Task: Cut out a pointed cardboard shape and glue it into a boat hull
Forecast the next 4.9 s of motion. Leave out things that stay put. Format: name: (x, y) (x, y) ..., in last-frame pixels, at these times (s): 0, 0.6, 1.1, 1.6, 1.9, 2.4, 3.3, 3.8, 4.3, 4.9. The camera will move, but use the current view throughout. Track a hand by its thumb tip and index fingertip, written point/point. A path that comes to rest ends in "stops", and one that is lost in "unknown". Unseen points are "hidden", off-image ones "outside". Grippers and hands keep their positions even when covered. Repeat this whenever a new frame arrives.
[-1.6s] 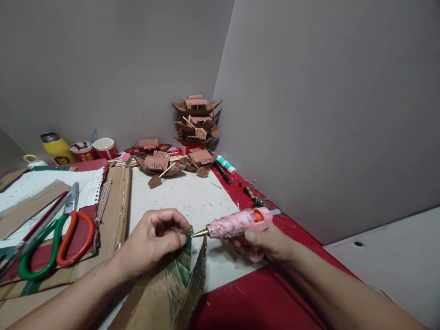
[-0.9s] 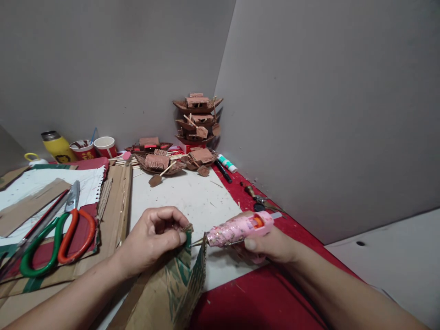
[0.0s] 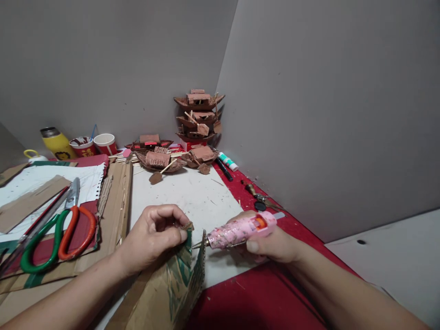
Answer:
pointed cardboard hull piece with green print: (165, 292) (165, 294) (167, 300) (164, 300) (163, 299) (166, 295) (165, 293) (167, 269) (171, 276) (182, 266)
pink hot glue gun: (243, 230) (241, 238) (241, 243) (242, 241) (242, 240) (247, 222) (248, 223) (227, 207) (237, 218) (237, 218)
left hand: (190, 236)/(190, 231) (190, 236)/(188, 232) (194, 241)/(192, 236) (193, 240)/(191, 235) (192, 238)/(191, 233) (191, 238)/(191, 234) (189, 232)/(186, 229) (166, 200)/(161, 198) (167, 202)/(161, 198) (184, 215)/(180, 203)
right hand: (248, 248)/(211, 240) (247, 262)/(213, 252) (247, 269)/(216, 264) (250, 266)/(216, 262) (249, 265)/(217, 260) (252, 237)/(225, 238) (245, 232)/(217, 229) (218, 214)/(227, 210) (207, 218)/(207, 209) (197, 211)/(196, 217)

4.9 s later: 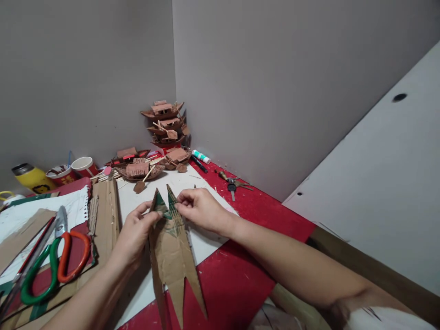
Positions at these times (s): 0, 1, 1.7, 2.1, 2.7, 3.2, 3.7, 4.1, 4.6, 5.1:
pointed cardboard hull piece with green print: (173, 254) (178, 263) (185, 269) (188, 270) (189, 272) (189, 270) (190, 271) (190, 270) stops
left hand: (165, 212)/(162, 203) (170, 221)/(168, 216) (174, 229)/(174, 223) (177, 233)/(177, 222) (177, 231)/(178, 220) (181, 223)/(179, 220) (179, 223)/(181, 231) (179, 223)/(181, 226) (178, 223)/(180, 227) (176, 218)/(172, 218)
right hand: (178, 206)/(178, 211) (178, 217)/(184, 222) (187, 227)/(185, 232) (186, 228)/(191, 232) (186, 221)/(190, 226) (187, 220)/(193, 224) (186, 221)/(194, 225) (186, 222)/(195, 225) (185, 223)/(194, 225) (180, 222)/(189, 227)

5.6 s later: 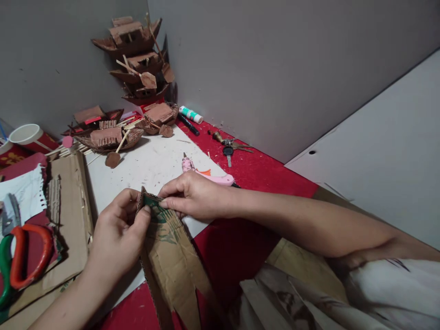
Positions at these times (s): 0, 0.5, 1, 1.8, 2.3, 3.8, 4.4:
pointed cardboard hull piece with green print: (171, 262) (173, 262) (174, 261) (176, 260) (176, 262) (170, 272) (169, 269)
left hand: (153, 206)/(149, 209) (155, 207)/(151, 209) (155, 206)/(150, 208) (155, 199)/(147, 195) (154, 200)/(148, 194) (145, 200)/(152, 203) (141, 196)/(152, 192)
right hand: (164, 205)/(165, 214) (163, 204)/(171, 210) (163, 203)/(175, 209) (160, 202)/(180, 205) (162, 205)/(176, 212) (170, 220)/(181, 223) (156, 215)/(157, 211)

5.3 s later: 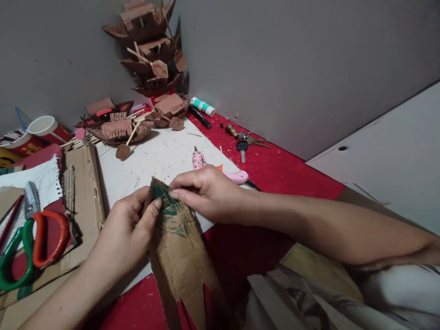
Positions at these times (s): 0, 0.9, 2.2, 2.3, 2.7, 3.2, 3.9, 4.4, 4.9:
left hand: (168, 200)/(174, 200) (169, 196)/(171, 202) (166, 199)/(166, 207) (166, 199)/(166, 206) (165, 197)/(171, 188) (167, 197)/(170, 194) (170, 202)/(174, 186) (172, 206)/(179, 189) (163, 197)/(168, 182)
right hand: (173, 194)/(176, 204) (170, 194)/(170, 203) (170, 192)/(187, 202) (170, 192)/(187, 202) (170, 193)/(189, 201) (168, 195)/(186, 203) (177, 207)/(187, 208) (176, 209)/(181, 214) (177, 198)/(170, 187)

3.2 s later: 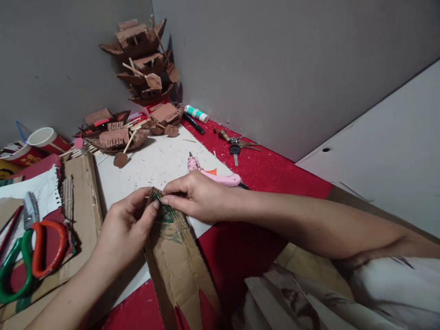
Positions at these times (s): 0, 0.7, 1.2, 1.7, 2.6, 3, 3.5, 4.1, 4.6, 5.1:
pointed cardboard hull piece with green print: (177, 262) (179, 260) (182, 262) (175, 253) (168, 243) (159, 244) (107, 249) (132, 246) (141, 242) (146, 246)
pink hot glue gun: (208, 174) (208, 174) (208, 174) (208, 174) (211, 182) (229, 163) (216, 185) (212, 184) (226, 168) (218, 171)
left hand: (163, 203)/(166, 200) (166, 207)/(169, 192) (168, 211)/(175, 194) (159, 203)/(164, 188) (158, 200)/(160, 192) (153, 197)/(155, 191) (125, 206)/(141, 212) (145, 197)/(151, 201) (137, 191)/(140, 196) (143, 198)/(151, 206)
right hand: (164, 201)/(181, 208) (173, 212)/(182, 212) (172, 214)/(177, 219) (172, 203)/(166, 192) (228, 188)/(219, 181) (236, 177)/(223, 167) (211, 214)/(168, 196) (209, 204)/(210, 196) (208, 183)/(189, 189) (212, 179)/(205, 197)

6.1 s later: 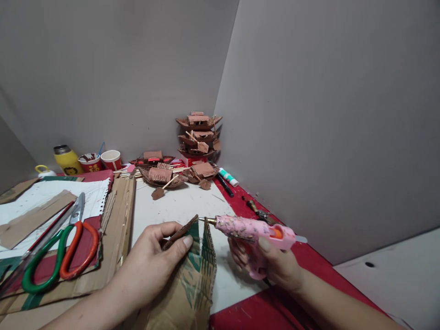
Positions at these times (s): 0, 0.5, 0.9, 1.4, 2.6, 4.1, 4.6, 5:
pointed cardboard hull piece with green print: (186, 287) (183, 287) (180, 287) (176, 288) (175, 301) (185, 310) (188, 314) (193, 321)
pink hot glue gun: (258, 234) (258, 238) (258, 239) (258, 240) (257, 246) hidden (217, 219) (217, 219)
left hand: (196, 239)/(197, 247) (195, 236)/(193, 247) (194, 234)/(192, 243) (193, 233)/(193, 240) (197, 250)/(198, 258) (190, 238)/(190, 239) (195, 244)/(190, 248) (195, 243)/(192, 246)
right hand: (258, 238)/(238, 257) (260, 245)/(242, 259) (260, 249)/(241, 262) (259, 251)/(249, 267) (268, 262)/(268, 276) (196, 234)/(196, 240) (198, 239)/(206, 251) (197, 242)/(205, 254)

